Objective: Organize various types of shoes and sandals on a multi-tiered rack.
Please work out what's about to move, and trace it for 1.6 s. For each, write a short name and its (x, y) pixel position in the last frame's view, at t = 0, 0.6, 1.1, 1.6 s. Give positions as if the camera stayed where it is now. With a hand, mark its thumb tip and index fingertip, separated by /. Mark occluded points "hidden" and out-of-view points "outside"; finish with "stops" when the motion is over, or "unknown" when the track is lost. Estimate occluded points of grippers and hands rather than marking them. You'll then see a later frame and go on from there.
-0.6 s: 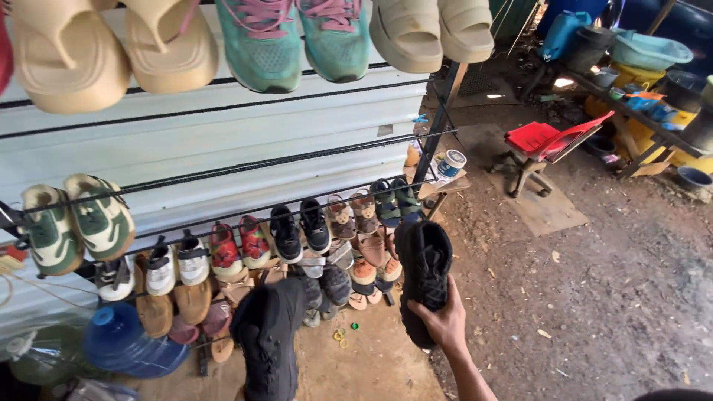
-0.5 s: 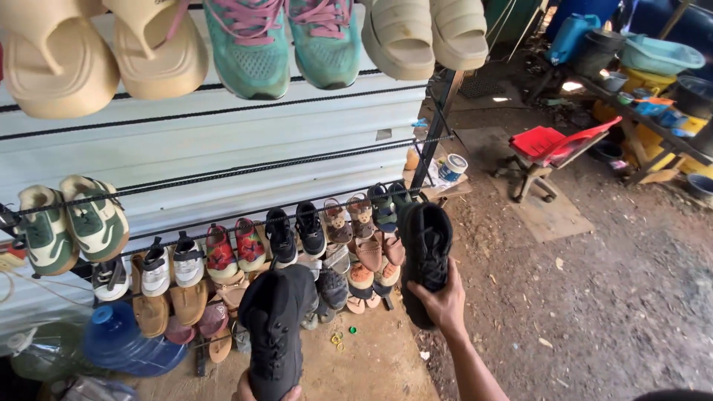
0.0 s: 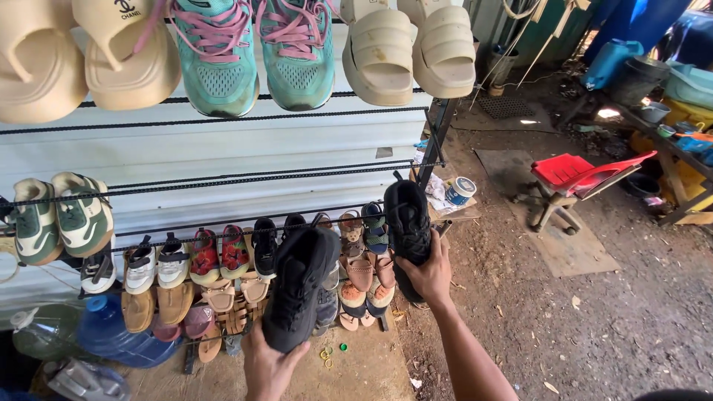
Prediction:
black high-top sneaker: (299, 287) (310, 250) (331, 222) (337, 205)
black high-top sneaker: (409, 236) (405, 178) stops
left hand: (309, 341)/(258, 316) (321, 303)/(269, 279) (343, 271)/(298, 252) (348, 251)/(300, 232)
right hand: (399, 259)/(435, 227) (392, 197)/(428, 177) stops

